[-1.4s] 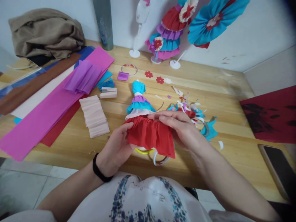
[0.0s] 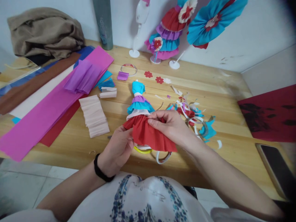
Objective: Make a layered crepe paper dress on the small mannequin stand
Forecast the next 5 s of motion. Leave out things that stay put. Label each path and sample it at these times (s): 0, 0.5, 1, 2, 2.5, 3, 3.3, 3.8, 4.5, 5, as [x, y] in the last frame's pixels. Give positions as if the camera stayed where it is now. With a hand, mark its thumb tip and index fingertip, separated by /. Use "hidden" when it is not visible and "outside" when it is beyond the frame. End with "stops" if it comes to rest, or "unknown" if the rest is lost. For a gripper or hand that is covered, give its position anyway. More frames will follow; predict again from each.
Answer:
red pleated crepe paper piece: [149, 133] [145, 133] [143, 132] [143, 134] [140, 131] [138, 132] [137, 132] [138, 133] [143, 138] [147, 137]
left hand: [148, 129]/[143, 122] [148, 129]/[141, 127] [139, 129]/[136, 127] [137, 119]/[139, 117] [132, 120]/[137, 117] [130, 120]/[135, 118] [129, 119]/[133, 117] [130, 120]/[134, 116] [123, 130]/[127, 127] [130, 125]/[140, 122]
right hand: [146, 120]/[146, 123] [146, 122]/[145, 125] [143, 121]/[146, 122] [149, 122]/[146, 125] [156, 120]/[147, 122] [162, 122]/[152, 125] [160, 126]/[152, 128] [157, 133]/[152, 129] [160, 130]/[153, 128] [160, 120]/[150, 121]

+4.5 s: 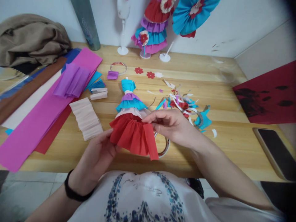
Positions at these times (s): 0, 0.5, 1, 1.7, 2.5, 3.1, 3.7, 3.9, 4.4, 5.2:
red pleated crepe paper piece: [134, 136] [136, 135] [145, 140] [140, 137] [147, 143] [140, 142] [140, 144] [142, 145] [148, 140] [149, 135]
left hand: [115, 130]/[119, 127] [117, 125]/[126, 121] [144, 123]/[146, 125] [148, 122]/[144, 126] [151, 127]/[143, 130] [149, 129]/[142, 132] [150, 131]/[140, 133] [151, 131]/[140, 132] [152, 118]/[142, 127] [151, 114]/[144, 123]
right hand: [149, 127]/[143, 125] [148, 116]/[137, 118] [153, 118]/[149, 121] [154, 117]/[150, 120] [161, 131]/[161, 130] [152, 130]/[154, 129] [151, 136]/[161, 136] [151, 136]/[157, 133] [158, 131]/[159, 131] [160, 125]/[155, 123]

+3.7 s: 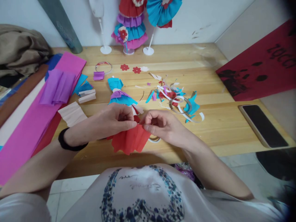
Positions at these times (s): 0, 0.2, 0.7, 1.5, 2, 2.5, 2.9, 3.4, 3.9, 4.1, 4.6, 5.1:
red pleated crepe paper piece: [130, 138] [132, 139] [136, 133] [136, 129] [134, 127] [136, 129] [136, 131] [136, 131] [136, 133] stops
left hand: [137, 125]/[129, 127] [138, 124]/[129, 127] [137, 112]/[129, 122] [135, 108]/[131, 118] [132, 108]/[126, 120] [131, 107]/[134, 112] [135, 113]/[126, 124] [135, 119]/[129, 126] [135, 121]/[133, 127] [135, 122]/[135, 129] [135, 123]/[131, 130] [132, 121]/[131, 129]
right hand: [139, 129]/[150, 127] [139, 128]/[146, 125] [144, 123]/[145, 123] [145, 117]/[141, 115] [145, 117]/[144, 119] [146, 119]/[143, 122] [148, 119]/[138, 121] [148, 123]/[133, 121] [140, 119]/[146, 120] [135, 121]/[144, 121] [142, 119]/[141, 123] [143, 120]/[141, 126]

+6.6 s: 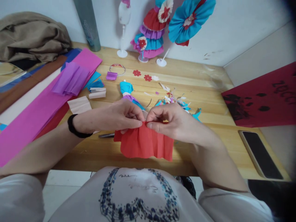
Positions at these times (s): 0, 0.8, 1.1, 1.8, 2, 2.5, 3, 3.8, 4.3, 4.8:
red pleated crepe paper piece: [144, 141] [139, 137] [140, 137] [140, 136] [140, 136] [140, 139] [141, 140] [139, 140] stops
left hand: [141, 126]/[141, 131] [139, 123]/[143, 129] [139, 123]/[144, 130] [135, 122]/[142, 130] [136, 122]/[143, 130] [136, 123]/[141, 132] [136, 125]/[138, 132] [142, 127]/[138, 132] stops
right hand: [147, 125]/[153, 129] [149, 123]/[147, 126] [149, 124]/[149, 127] [151, 124]/[147, 127] [151, 124]/[147, 125] [150, 126]/[154, 127] [148, 129]/[152, 133] [146, 126]/[154, 126] [144, 128]/[152, 127] [146, 129]/[150, 133]

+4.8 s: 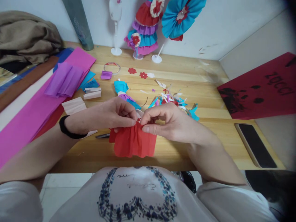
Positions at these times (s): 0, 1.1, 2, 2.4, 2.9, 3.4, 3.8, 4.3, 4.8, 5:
red pleated crepe paper piece: [134, 140] [130, 141] [132, 137] [132, 136] [131, 140] [128, 137] [128, 137] stops
left hand: [138, 127]/[135, 130] [135, 127]/[131, 130] [137, 118]/[128, 129] [136, 115]/[122, 129] [131, 121]/[128, 130] [132, 122]/[130, 129] [132, 123]/[129, 129] [132, 122]/[125, 129] [134, 122]/[128, 128] [133, 121]/[125, 128]
right hand: [141, 128]/[145, 132] [137, 128]/[143, 126] [138, 127]/[141, 125] [139, 125]/[142, 125] [137, 126]/[140, 127] [138, 126]/[135, 124] [140, 122]/[142, 122] [142, 124]/[145, 124] [142, 126]/[145, 123] [143, 125]/[146, 122]

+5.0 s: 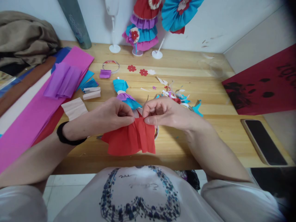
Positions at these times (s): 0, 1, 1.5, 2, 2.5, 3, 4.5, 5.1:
red pleated crepe paper piece: [130, 137] [130, 140] [128, 141] [126, 142] [126, 140] [125, 138] [128, 142] [127, 142]
left hand: [133, 121]/[125, 128] [137, 118]/[122, 126] [137, 126]/[127, 131] [136, 128]/[128, 133] [135, 126]/[131, 132] [135, 125]/[132, 131] [135, 129]/[130, 134] [139, 126]/[127, 131]
right hand: [144, 125]/[147, 122] [143, 127]/[145, 125] [143, 129]/[146, 127] [140, 128]/[141, 127] [141, 127]/[144, 126] [141, 127]/[146, 127] [140, 127]/[145, 129] [138, 129]/[140, 124]

